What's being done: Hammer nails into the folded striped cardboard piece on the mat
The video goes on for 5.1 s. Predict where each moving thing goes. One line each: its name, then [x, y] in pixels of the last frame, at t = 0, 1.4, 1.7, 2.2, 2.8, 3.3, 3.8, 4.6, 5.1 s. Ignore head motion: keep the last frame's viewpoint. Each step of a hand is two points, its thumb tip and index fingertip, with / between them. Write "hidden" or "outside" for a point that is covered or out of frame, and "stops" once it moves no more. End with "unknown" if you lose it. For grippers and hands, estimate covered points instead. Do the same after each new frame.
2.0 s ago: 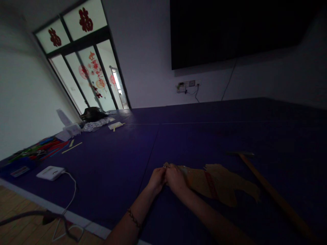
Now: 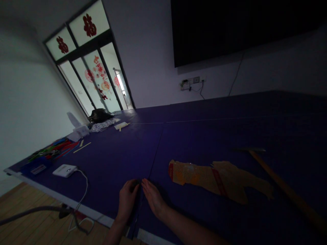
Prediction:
red-striped cardboard piece: [207, 179] [207, 179] [207, 179] [200, 177] [202, 178] [181, 166] [187, 169] [188, 170] [136, 151]
plain brown cardboard piece: [252, 180] [252, 180] [252, 180] [252, 180] [252, 180] [241, 176] [209, 174] hidden hidden
left hand: [139, 185]/[138, 182] [138, 186]/[141, 182] [139, 185]/[142, 182] [176, 200]/[179, 197] [187, 176]/[186, 178] [178, 171]/[178, 164] [183, 176]/[184, 167] [182, 173]/[180, 162] [136, 154]/[133, 156]
right hand: [147, 183]/[144, 181] [147, 174]/[142, 178] [147, 172]/[144, 173] [202, 176]/[198, 167] [197, 169]/[201, 167] [222, 165]/[221, 160] [209, 160]/[210, 167] [200, 164]/[194, 166] [199, 161]/[195, 168]

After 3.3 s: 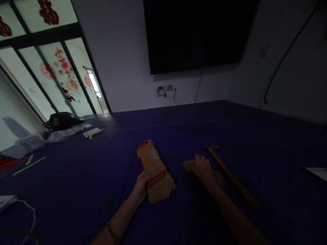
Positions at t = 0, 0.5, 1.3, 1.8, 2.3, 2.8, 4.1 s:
red-striped cardboard piece: [155, 171] [159, 174] [161, 174] [109, 162] [106, 161] [105, 165] [105, 165]
plain brown cardboard piece: [202, 171] [178, 175] hidden hidden hidden hidden hidden
wooden-handled hammer: [228, 172] [228, 172] [228, 172] [228, 172] [228, 172] [225, 170] [131, 159]
left hand: [154, 176]/[154, 169] [157, 181]/[159, 171] [156, 178]/[155, 167] [109, 165]/[106, 167] [113, 162]/[109, 157] [173, 203]/[176, 188] [132, 164]/[129, 163]
right hand: [190, 163]/[189, 159] [180, 161]/[181, 167] [173, 166]/[168, 168] [172, 163]/[169, 170] [175, 162]/[173, 165] [214, 162]/[217, 163] [172, 169]/[171, 169]

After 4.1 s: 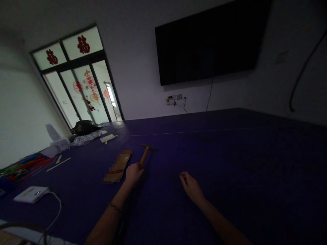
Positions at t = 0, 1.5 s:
wooden-handled hammer: [141, 164] [135, 168]
left hand: [142, 170]/[139, 169] [159, 179]/[158, 169]
right hand: [181, 178]/[180, 178] [175, 189]/[174, 191]

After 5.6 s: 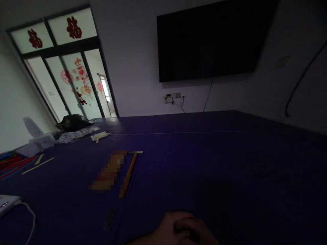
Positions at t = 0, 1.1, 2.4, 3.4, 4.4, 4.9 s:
left hand: [192, 238]/[197, 226] [186, 236]/[197, 226] [187, 232]/[196, 225] stops

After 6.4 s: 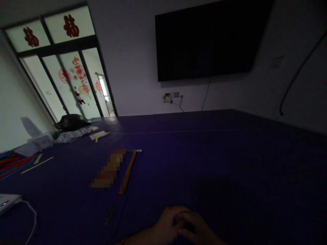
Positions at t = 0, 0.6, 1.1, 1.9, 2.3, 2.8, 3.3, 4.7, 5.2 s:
wooden-handled hammer: [129, 170] [129, 170] [129, 170] [129, 170] [129, 170] [129, 170] [130, 170] [155, 172] [200, 206]
left hand: [185, 226]/[194, 218] [184, 225]/[194, 219] [184, 226]/[194, 220] [184, 226]/[194, 219] [185, 225]/[193, 218] [186, 226]/[195, 221] [132, 172]/[125, 168] [157, 190]/[156, 187] unknown
right hand: [178, 232]/[174, 225] [179, 231]/[175, 228] [178, 231]/[174, 226] [179, 231]/[174, 226] [178, 231]/[174, 224] [179, 232]/[174, 225] [179, 225]/[173, 219] [183, 213]/[175, 209] [198, 200]/[194, 191]

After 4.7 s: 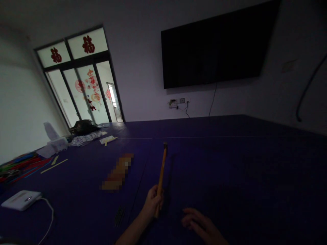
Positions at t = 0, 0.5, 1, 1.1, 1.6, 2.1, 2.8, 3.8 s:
wooden-handled hammer: [161, 177] [209, 214] [236, 201] [240, 203] [243, 207] [242, 208] [242, 210] [238, 204]
right hand: [191, 221]/[182, 217] [207, 208]/[202, 199] [226, 188]/[227, 191] [230, 187]/[233, 191] [230, 195]/[233, 199] [230, 196]/[233, 201] [227, 195]/[231, 201] [210, 200]/[215, 204]

